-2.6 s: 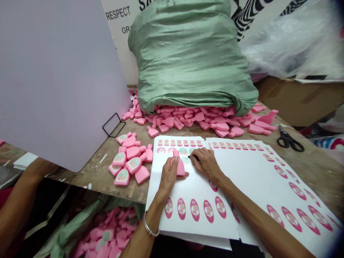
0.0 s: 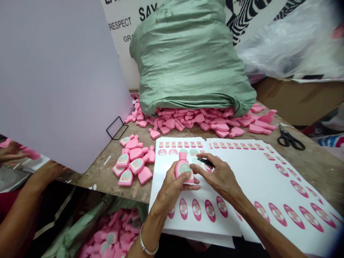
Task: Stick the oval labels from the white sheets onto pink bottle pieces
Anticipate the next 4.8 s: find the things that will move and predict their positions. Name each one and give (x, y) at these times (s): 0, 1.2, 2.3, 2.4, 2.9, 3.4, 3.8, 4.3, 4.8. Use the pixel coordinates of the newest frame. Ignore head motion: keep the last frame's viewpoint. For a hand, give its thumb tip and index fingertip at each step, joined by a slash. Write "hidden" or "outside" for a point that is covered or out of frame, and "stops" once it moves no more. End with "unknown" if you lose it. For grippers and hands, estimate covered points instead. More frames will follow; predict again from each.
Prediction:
pink plastic bottle piece: (184, 169) hidden (138, 141) stops
pink plastic bottle piece: hidden (222, 123) (193, 163) (193, 163) (192, 163) (191, 162) (192, 161) (190, 162) (192, 165)
black tweezers: (205, 162) (231, 122) (208, 159) (208, 159) (207, 158) (210, 160) (213, 160) (211, 163) (211, 156)
green oval label: hidden (200, 162) (200, 162) (200, 162) (200, 162) (199, 163) (197, 161) (192, 163) (194, 167)
right hand: (193, 166)/(196, 156) (221, 123)/(226, 124) (205, 158)/(206, 160) (205, 158)/(206, 160) (204, 158)/(205, 159) (203, 159)/(207, 159) (204, 157)/(200, 156) (199, 160)/(195, 158) (197, 162)/(198, 149)

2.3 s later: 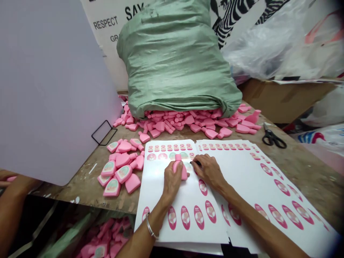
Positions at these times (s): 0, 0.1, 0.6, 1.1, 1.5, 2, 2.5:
green oval label: (189, 167) (189, 167) (189, 167) (187, 168) (183, 167) (177, 170) (177, 176)
left hand: (184, 161)/(183, 164) (183, 160)/(183, 164) (182, 160)/(183, 164) (180, 158)/(181, 162) (167, 157)/(184, 162) (166, 159)/(181, 161) (186, 177)/(187, 168)
right hand: (193, 162)/(194, 164) (193, 162)/(194, 164) (193, 162)/(193, 163) (191, 163)/(195, 163) (190, 163)/(187, 161) (184, 167)/(181, 165) (182, 169)/(185, 154)

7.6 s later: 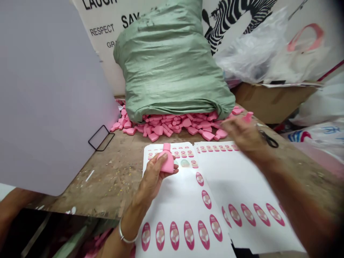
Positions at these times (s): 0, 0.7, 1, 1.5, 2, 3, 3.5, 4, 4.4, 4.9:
pink plastic bottle piece: (167, 160) (179, 163) (179, 163) (179, 163) (178, 163) (180, 163) (177, 162) (140, 167) (122, 165) (122, 165)
pink plastic bottle piece: hidden hidden hidden hidden hidden hidden hidden (208, 134) (199, 137) (164, 167)
black tweezers: hidden (193, 160) (193, 164) (196, 162) (192, 165) (200, 167) (198, 164) (216, 139) (210, 141) (182, 160)
green oval label: (185, 163) (185, 163) (185, 163) (185, 163) (184, 163) (182, 164) (179, 164) (141, 168) (121, 165) (121, 165)
left hand: (168, 154)/(171, 155) (179, 157)/(182, 159) (180, 157)/(182, 160) (179, 157)/(182, 160) (177, 158)/(181, 160) (170, 154)/(187, 161) (184, 163)/(183, 158) (145, 167)/(142, 164) (159, 154)/(155, 149) (166, 159)/(166, 160)
right hand: (217, 133)/(214, 130) (192, 160)/(192, 161) (190, 163)/(191, 165) (192, 162)/(192, 164) (189, 164)/(192, 166) (189, 164)/(186, 160) (188, 164)/(191, 155) (204, 141)/(209, 137) (198, 145)/(204, 142) (182, 158)/(182, 159)

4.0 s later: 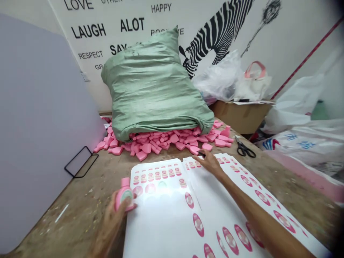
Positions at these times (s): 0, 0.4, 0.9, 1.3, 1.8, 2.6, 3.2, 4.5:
pink plastic bottle piece: (125, 196) (104, 196) stops
pink plastic bottle piece: (194, 150) (186, 154) (152, 192) stops
black tweezers: (202, 154) (197, 157) (172, 180) (171, 182) (171, 181) (170, 179) (168, 177) (166, 178)
green oval label: (126, 198) (103, 197) stops
left hand: (130, 195)/(128, 191) (145, 178)/(142, 172) (153, 183)/(154, 183) stops
right hand: (191, 157)/(196, 153) (185, 162)/(191, 158) (171, 178)/(172, 180) (169, 181)/(169, 183) (167, 181)/(168, 183) (166, 181)/(169, 179) (168, 176)/(169, 177) (162, 181)/(165, 180)

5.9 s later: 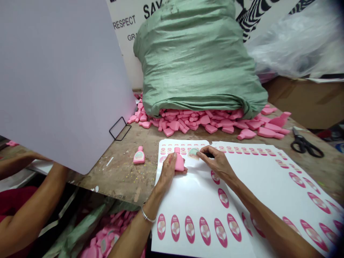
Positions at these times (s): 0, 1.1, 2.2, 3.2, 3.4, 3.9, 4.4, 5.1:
pink plastic bottle piece: (178, 161) (181, 164) (181, 168) (182, 171) (182, 172) (184, 176) stops
black tweezers: (209, 155) (195, 166) (193, 167) (194, 176) (195, 175) stops
green oval label: (194, 153) (182, 167) (181, 170) (181, 174) (183, 176) stops
left hand: (175, 153)/(181, 156) (171, 154)/(186, 157) (188, 175)/(186, 163) unknown
right hand: (197, 153)/(200, 155) (187, 166)/(185, 160) (196, 165)/(189, 157) (189, 175)/(187, 174) (187, 174)/(188, 178) stops

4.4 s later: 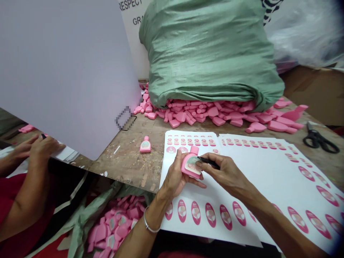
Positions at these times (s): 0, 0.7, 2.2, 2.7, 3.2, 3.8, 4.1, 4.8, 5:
pink plastic bottle piece: (192, 164) (191, 163) (186, 171) (148, 147) stops
pink plastic bottle piece: hidden hidden hidden hidden hidden (162, 162) (166, 169) (187, 154) (202, 146)
black tweezers: (209, 162) (206, 161) (205, 160) (197, 127) (214, 144) (242, 172) (323, 178) (269, 153) (223, 143)
white label sheet: (202, 185) (202, 185) (202, 185) (202, 185) (202, 185) (202, 182) (265, 194) (274, 189) (272, 188)
green oval label: (193, 165) (191, 164) (187, 173) (149, 148) (145, 147) stops
left hand: (181, 149)/(199, 156) (183, 149)/(199, 157) (193, 181)/(192, 165) (150, 148)/(146, 141) (168, 138)/(171, 138) (167, 161)/(166, 156) (173, 165)/(172, 163) (191, 149)/(190, 151) (208, 139)/(205, 143)
right hand: (196, 161)/(198, 167) (195, 161)/(199, 167) (194, 163)/(196, 150) (192, 128)/(193, 127) unknown

